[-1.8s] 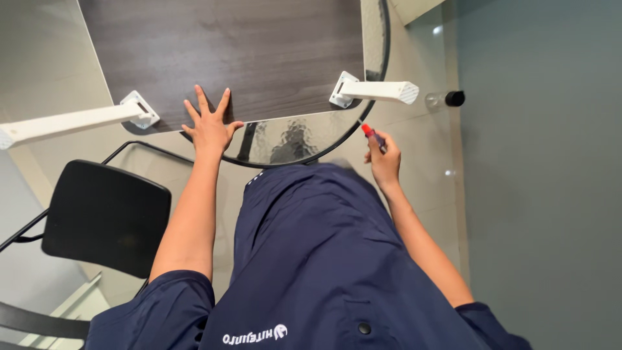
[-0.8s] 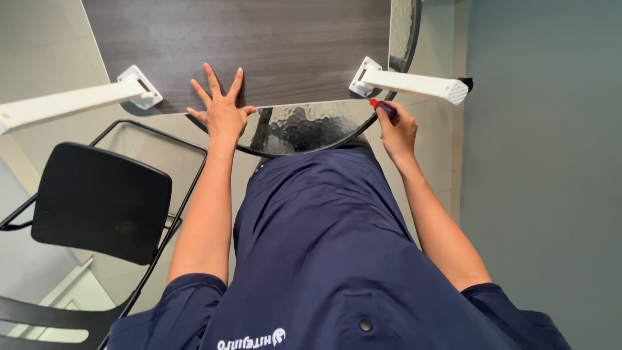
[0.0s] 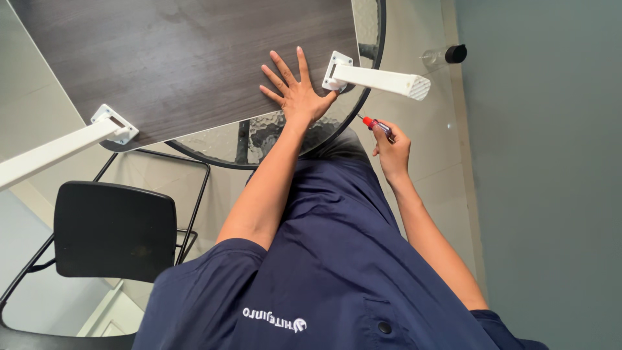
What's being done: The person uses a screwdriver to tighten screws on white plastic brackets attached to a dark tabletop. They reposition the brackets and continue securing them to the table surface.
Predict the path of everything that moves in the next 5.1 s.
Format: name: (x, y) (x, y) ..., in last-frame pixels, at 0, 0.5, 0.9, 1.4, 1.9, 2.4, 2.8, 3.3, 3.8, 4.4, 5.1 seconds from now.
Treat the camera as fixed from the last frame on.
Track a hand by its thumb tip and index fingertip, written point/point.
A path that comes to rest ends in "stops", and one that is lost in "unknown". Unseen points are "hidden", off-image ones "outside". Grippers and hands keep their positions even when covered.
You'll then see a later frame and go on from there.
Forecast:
purple and red screwdriver: (376, 125) (368, 109) (360, 100) (357, 98) (355, 97) (350, 95) (349, 95) (347, 97) (356, 98) (353, 96) (353, 89)
right hand: (375, 126)/(373, 122) (364, 110)/(367, 104) (354, 103)/(358, 95) (351, 101)/(355, 95) (349, 100)/(355, 92) (347, 99)/(351, 78) (344, 99)/(348, 87) (344, 99)/(352, 90) (347, 103)/(359, 91) (346, 98)/(358, 82) (352, 93)/(360, 77)

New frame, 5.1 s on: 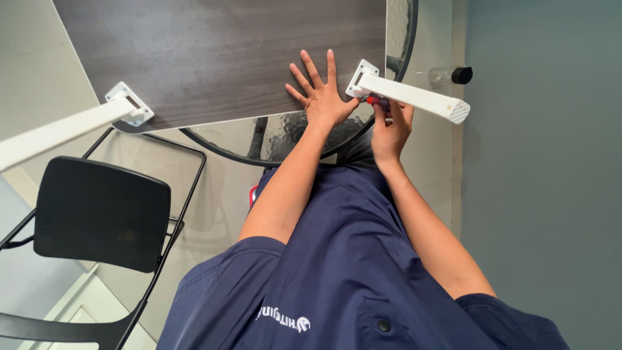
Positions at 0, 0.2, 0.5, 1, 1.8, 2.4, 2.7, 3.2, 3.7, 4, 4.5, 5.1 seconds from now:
purple and red screwdriver: (378, 102) (379, 103) (379, 101) (375, 101) (377, 101) (381, 98) (381, 100) (383, 100) (385, 102) (381, 98) (379, 99) (391, 80)
dark wooden tabletop: (229, 54) (230, 55) (226, 47) (221, 27) (220, 38) (218, 39) (218, 35) (215, 39) (230, 39) (222, 30) (232, 7) (238, 29)
left hand: (360, 102)/(328, 52) (361, 102)/(328, 51) (360, 103)/(327, 53) (359, 100)/(327, 49) (366, 97)/(330, 50) (366, 97)/(328, 51) (367, 98)/(329, 51) (364, 98)/(325, 52) (363, 102)/(330, 51) (361, 97)/(328, 53) (359, 95)/(353, 64) (362, 99)/(354, 67)
right hand: (376, 106)/(387, 91) (378, 110)/(391, 96) (374, 106)/(388, 93) (375, 112)/(385, 93) (373, 108)/(383, 97) (379, 103)/(389, 89) (377, 108)/(392, 90) (379, 105)/(391, 95) (381, 105)/(395, 92) (381, 103)/(389, 87) (373, 102)/(386, 93) (380, 82)/(400, 71)

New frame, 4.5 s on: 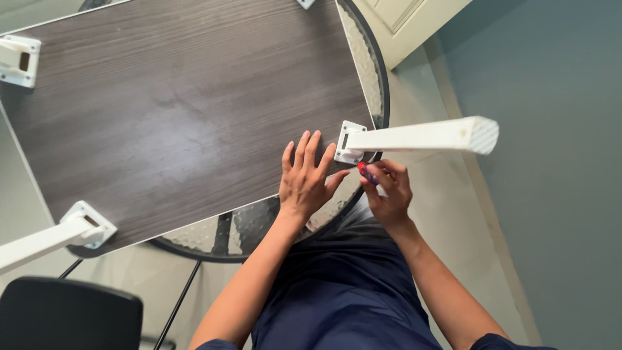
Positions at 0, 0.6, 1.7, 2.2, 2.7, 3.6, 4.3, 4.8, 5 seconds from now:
purple and red screwdriver: (367, 173) (376, 151) (370, 131) (373, 128) (381, 127) (377, 132) (367, 141) stops
white folding table leg with bracket: (416, 138) (416, 138) (416, 138) hidden hidden (297, 110) (274, 121) stops
dark wooden tabletop: (190, 112) (204, 141) (198, 179) stops
left hand: (345, 171)/(330, 141) (350, 175)/(332, 144) (341, 132)/(328, 103) unknown
right hand: (361, 176)/(373, 166) (365, 155)/(384, 140) (357, 137)/(377, 120) (359, 132)/(381, 116) (365, 131)/(389, 118) (362, 136)/(386, 121) (362, 149)/(378, 129) stops

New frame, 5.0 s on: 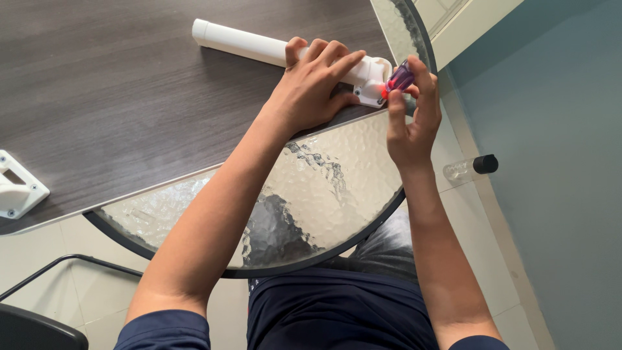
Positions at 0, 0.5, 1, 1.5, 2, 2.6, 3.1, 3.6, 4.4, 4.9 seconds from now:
left hand: (357, 98)/(361, 57) (342, 75)/(352, 59) (342, 76)/(352, 60) (343, 74)/(354, 58) (344, 75)/(354, 58) (344, 74)/(354, 57) (346, 73)/(354, 56) (347, 73)/(354, 56) (360, 95)/(360, 53) (360, 93)/(360, 52)

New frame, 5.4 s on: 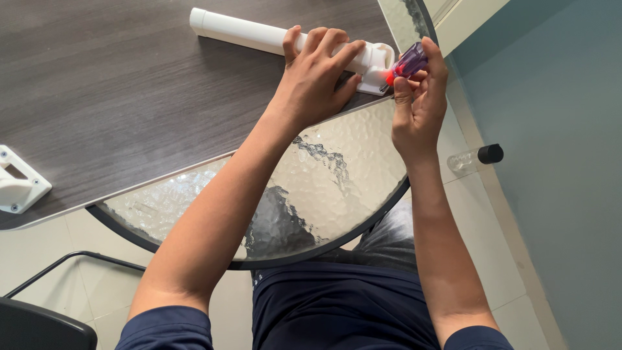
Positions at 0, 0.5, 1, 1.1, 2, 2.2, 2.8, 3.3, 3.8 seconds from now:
purple and red screwdriver: (406, 64) (407, 62) (389, 60) (387, 60) (388, 60) (386, 57) stops
left hand: (357, 80)/(361, 45) (348, 84)/(354, 43) (347, 72)/(352, 42) (347, 72)/(352, 41) (369, 72)/(381, 39) (374, 69)/(384, 38) (383, 66)/(369, 36) (379, 67)/(376, 33) (376, 74)/(376, 30)
right hand: (397, 78)/(425, 48) (395, 77)/(425, 45) (375, 74)/(402, 42) (373, 74)/(401, 41) (394, 67)/(399, 39) (382, 75)/(395, 41) (379, 69)/(390, 34) (391, 61)/(396, 39) (385, 70)/(394, 39)

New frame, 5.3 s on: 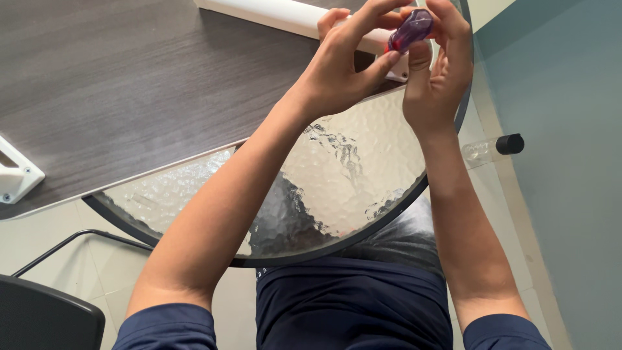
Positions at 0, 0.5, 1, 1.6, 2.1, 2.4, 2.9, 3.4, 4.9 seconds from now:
purple and red screwdriver: (409, 32) (410, 32) (409, 33) (409, 36) (406, 36) (402, 30) (400, 26) (397, 30) (428, 38)
left hand: (394, 61)/(401, 1) (400, 61)/(401, 8) (401, 58)/(389, 28) (402, 55)/(396, 20) (403, 55)/(390, 23) (396, 56)/(394, 13) (388, 52)/outside (362, 66)/(393, 7) (377, 76)/(396, 30)
right hand: (413, 42)/(424, 9) (413, 46)/(424, 16) (408, 44)/(423, 8) (404, 48)/(422, 18) (398, 45)/(419, 12) (407, 42)/(416, 7) (397, 40)/(417, 3) (384, 50)/(416, 6) (417, 50)/(444, 20)

